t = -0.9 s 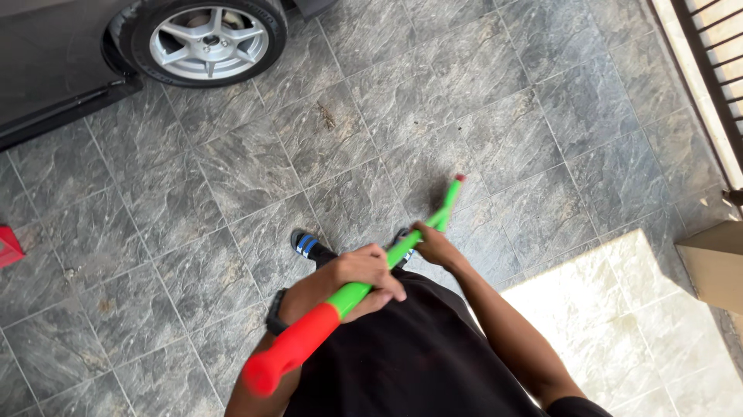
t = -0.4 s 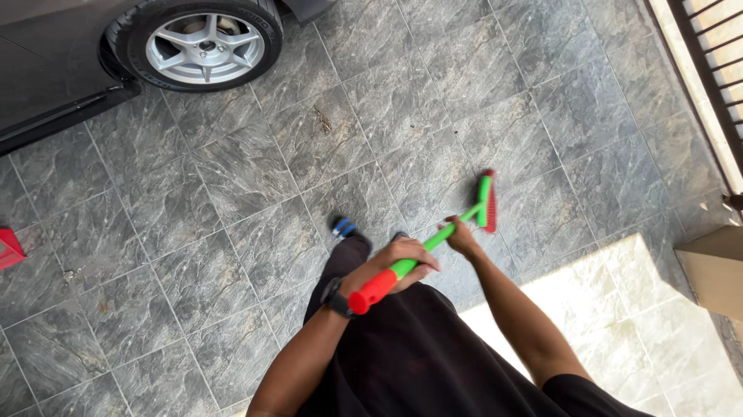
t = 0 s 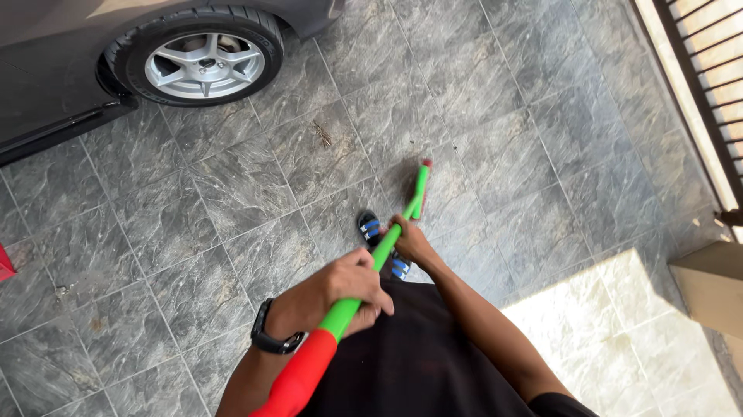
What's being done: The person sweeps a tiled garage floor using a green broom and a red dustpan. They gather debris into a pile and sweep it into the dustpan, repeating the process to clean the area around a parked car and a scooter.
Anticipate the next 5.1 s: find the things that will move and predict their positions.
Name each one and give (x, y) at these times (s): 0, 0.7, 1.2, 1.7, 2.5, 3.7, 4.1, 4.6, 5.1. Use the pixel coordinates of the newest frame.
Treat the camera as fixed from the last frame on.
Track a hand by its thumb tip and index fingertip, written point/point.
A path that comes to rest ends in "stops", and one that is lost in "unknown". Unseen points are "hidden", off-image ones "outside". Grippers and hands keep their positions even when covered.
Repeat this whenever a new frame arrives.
green broom with red grip and bristles: (389, 241) (432, 209) (493, 217) (488, 212) (474, 240) (409, 273) (353, 294) (299, 309) (405, 238)
left hand: (381, 303)/(388, 310) (441, 243)/(445, 239) (525, 273)/(533, 270) (521, 251)/(523, 246) (470, 286)/(471, 278) (397, 346)/(398, 345) (348, 356)/(346, 356) (316, 415)/outside (385, 290)/(385, 285)
right hand: (384, 229)/(395, 228) (417, 201)/(423, 197) (474, 210)/(479, 206) (464, 200)/(468, 193) (474, 229)/(469, 218) (420, 253)/(416, 244) (357, 271)/(364, 263) (304, 283)/(311, 270) (414, 219)/(409, 208)

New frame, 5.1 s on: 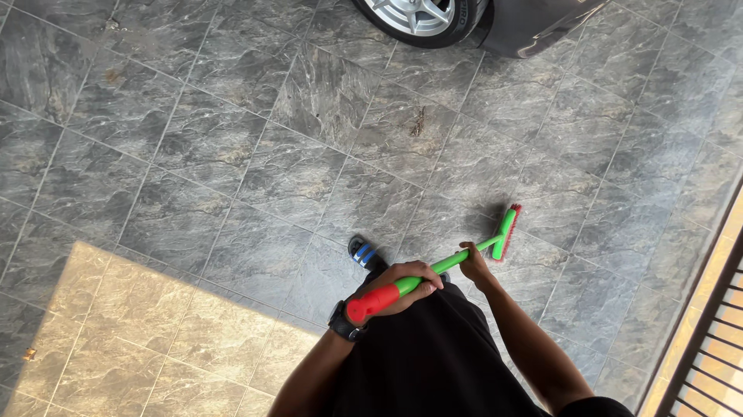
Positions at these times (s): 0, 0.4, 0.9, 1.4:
green broom with red grip and bristles: (450, 262) (389, 226) (455, 226) (545, 225)
left hand: (433, 289)/(438, 286) (394, 276)/(396, 274) (464, 280)/(465, 276) (590, 247)/(597, 243)
right hand: (451, 251)/(454, 239) (384, 210)/(389, 207) (444, 225)/(445, 211) (513, 216)/(516, 212)

